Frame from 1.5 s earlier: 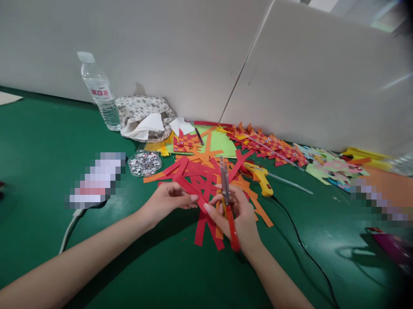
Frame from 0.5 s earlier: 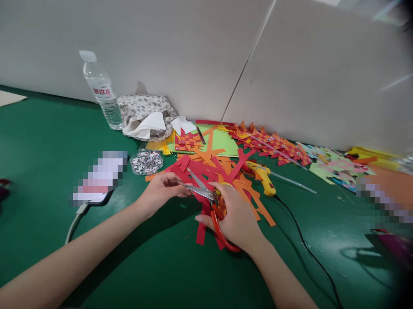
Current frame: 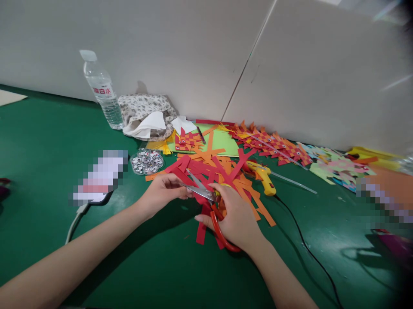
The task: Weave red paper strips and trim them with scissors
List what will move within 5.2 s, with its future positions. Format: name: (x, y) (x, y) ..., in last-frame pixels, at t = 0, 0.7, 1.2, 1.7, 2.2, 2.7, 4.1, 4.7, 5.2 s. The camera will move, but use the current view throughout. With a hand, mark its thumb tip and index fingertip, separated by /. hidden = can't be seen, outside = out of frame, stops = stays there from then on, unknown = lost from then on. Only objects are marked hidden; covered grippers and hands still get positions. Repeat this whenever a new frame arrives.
red paper strip: (192, 189) (194, 191) (194, 192) (195, 188) (193, 188) (197, 197) (198, 196) (196, 200) (196, 201)

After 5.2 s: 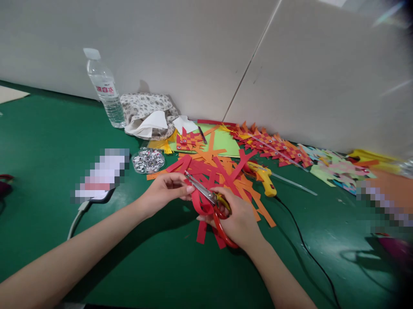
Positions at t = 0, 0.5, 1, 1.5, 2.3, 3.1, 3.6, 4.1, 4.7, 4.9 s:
scissors with red and yellow handles: (215, 202) (216, 199) (227, 195) (224, 197) (227, 195) (227, 194) (242, 188) (248, 189) stops
red paper strip: (197, 201) (199, 201) (200, 197) (202, 196) (203, 196) (209, 214) (213, 213) (208, 188) (208, 188) (210, 185)
left hand: (194, 190)/(193, 189) (199, 194)/(192, 192) (194, 183)/(186, 182) (194, 184)/(186, 183) (210, 218)/(204, 222) (213, 240)/(208, 245) (206, 228)/(202, 235) (195, 183)/(189, 189) (194, 182)/(189, 186) (194, 182)/(191, 184)
right hand: (203, 215)/(211, 192) (207, 208)/(213, 190) (209, 205)/(218, 187) (209, 211)/(214, 190) (209, 208)/(213, 188) (210, 210)/(213, 190) (223, 194)/(228, 179) (227, 190)/(235, 181) (226, 190)/(235, 180) (230, 186)/(236, 178)

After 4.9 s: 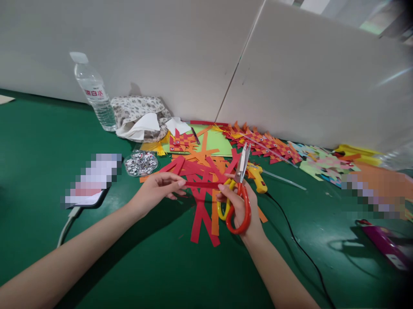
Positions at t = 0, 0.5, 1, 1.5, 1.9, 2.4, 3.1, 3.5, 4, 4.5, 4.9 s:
scissors with red and yellow handles: (239, 185) (239, 185) (242, 184) (242, 185) (225, 195) (225, 193) (225, 194) (221, 196) (218, 196) (222, 193) (229, 190)
red paper strip: (202, 185) (201, 187) (202, 187) (201, 192) (187, 220) (193, 221) (199, 216) (178, 210) (197, 215) (202, 220) (205, 210)
left hand: (186, 182)/(184, 184) (187, 187)/(186, 181) (187, 186)/(185, 184) (187, 193)/(184, 192) (192, 214)/(194, 211) (196, 221)/(194, 222) (202, 216)/(196, 213) (172, 194)/(171, 197) (186, 208)/(200, 210) (193, 218)/(202, 218) (201, 234)/(191, 218)
right hand: (221, 184)/(227, 177) (219, 188)/(228, 176) (218, 189)/(229, 175) (220, 188)/(231, 175) (203, 207)/(210, 187) (203, 205)/(211, 185) (204, 203)/(211, 185) (202, 201)/(213, 185) (203, 200)/(205, 193) (204, 207)/(207, 188) (210, 201)/(213, 182)

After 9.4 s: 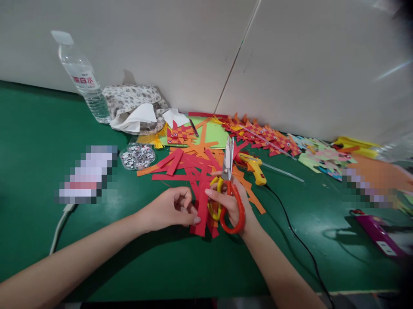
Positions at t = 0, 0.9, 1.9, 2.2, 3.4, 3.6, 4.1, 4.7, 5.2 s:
scissors with red and yellow handles: (228, 182) (228, 183) (206, 189) (206, 191) stops
red paper strip: (203, 208) (202, 208) (173, 162) (168, 160) (172, 164) (173, 163) (177, 167) (178, 170) (178, 170)
left hand: (200, 221)/(184, 207) (201, 222)/(183, 206) (176, 168)/(156, 176) (174, 167)/(153, 177) (176, 171)/(155, 181) (176, 170)/(155, 181) (180, 173)/(158, 181) (181, 176)/(160, 182) (181, 177)/(159, 183)
right hand: (206, 191)/(213, 176) (206, 190)/(214, 176) (191, 205)/(205, 173) (186, 209)/(202, 176) (187, 209)/(202, 183) (188, 210)/(202, 186) (189, 208)/(201, 185) stops

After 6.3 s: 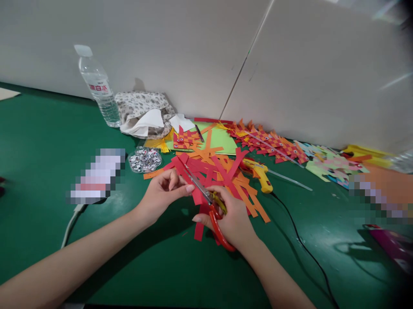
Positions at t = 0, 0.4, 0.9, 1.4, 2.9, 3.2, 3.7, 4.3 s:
scissors with red and yellow handles: (210, 200) (210, 200) (209, 200) (210, 200) (243, 184) (241, 183) (241, 183) (220, 195)
red paper strip: (190, 181) (192, 184) (195, 186) (198, 194) (178, 185) (173, 177) stops
left hand: (192, 188)/(170, 191) (194, 189)/(171, 193) (196, 192)/(174, 195) (199, 198)/(176, 198) (184, 188)/(189, 179) (204, 241)/(216, 210) (190, 186)/(197, 170) (198, 198)/(202, 192)
right hand: (194, 215)/(207, 193) (194, 215)/(206, 193) (193, 216)/(206, 193) (194, 216)/(206, 193) (230, 182)/(232, 177) (229, 182)/(229, 177) (227, 183)/(229, 177) (204, 204)/(211, 187)

